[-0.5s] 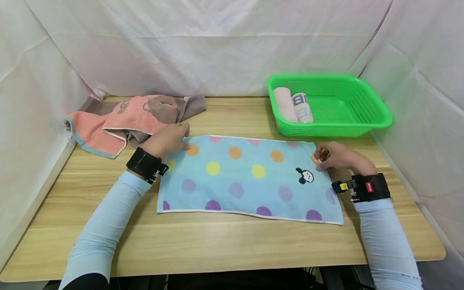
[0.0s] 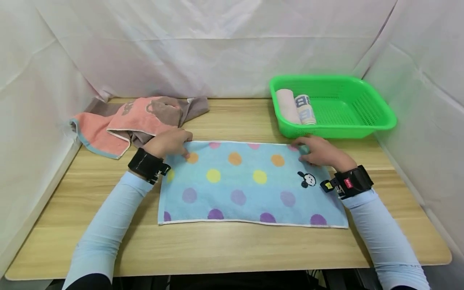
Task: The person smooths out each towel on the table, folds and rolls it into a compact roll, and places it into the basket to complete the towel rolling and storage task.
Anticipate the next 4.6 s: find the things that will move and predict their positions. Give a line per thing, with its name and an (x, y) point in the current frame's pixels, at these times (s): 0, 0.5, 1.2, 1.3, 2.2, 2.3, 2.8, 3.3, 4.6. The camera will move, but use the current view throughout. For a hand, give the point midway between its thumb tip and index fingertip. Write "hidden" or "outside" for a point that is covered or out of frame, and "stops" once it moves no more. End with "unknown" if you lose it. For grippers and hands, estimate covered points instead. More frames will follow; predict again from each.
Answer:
light blue polka-dot towel: (249, 183) (249, 187) (248, 185) (248, 175) (250, 170) (250, 170) (249, 171) (250, 170) (240, 161)
left hand: (187, 152) (189, 152) (185, 148) (184, 140) (173, 173) (175, 176) (179, 166) (182, 166) (218, 167)
right hand: (296, 152) (312, 163) (316, 149) (320, 143) (329, 195) (325, 196) (323, 166) (333, 160) (233, 129)

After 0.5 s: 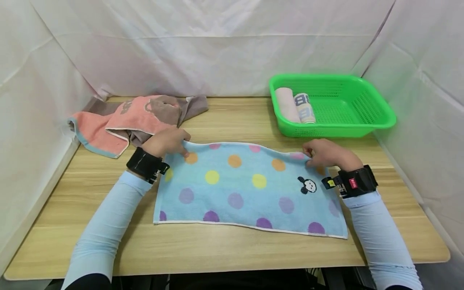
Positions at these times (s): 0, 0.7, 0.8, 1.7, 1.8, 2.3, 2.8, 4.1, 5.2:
light blue polka-dot towel: (248, 186) (248, 184) (247, 174) (249, 169) (249, 169) (248, 170) (250, 169) (240, 160) (236, 163)
left hand: (188, 151) (184, 147) (183, 139) (172, 172) (174, 175) (178, 165) (181, 165) (217, 166) (215, 157)
right hand: (312, 162) (316, 148) (320, 142) (329, 194) (325, 195) (322, 164) (332, 159) (232, 128) (236, 149)

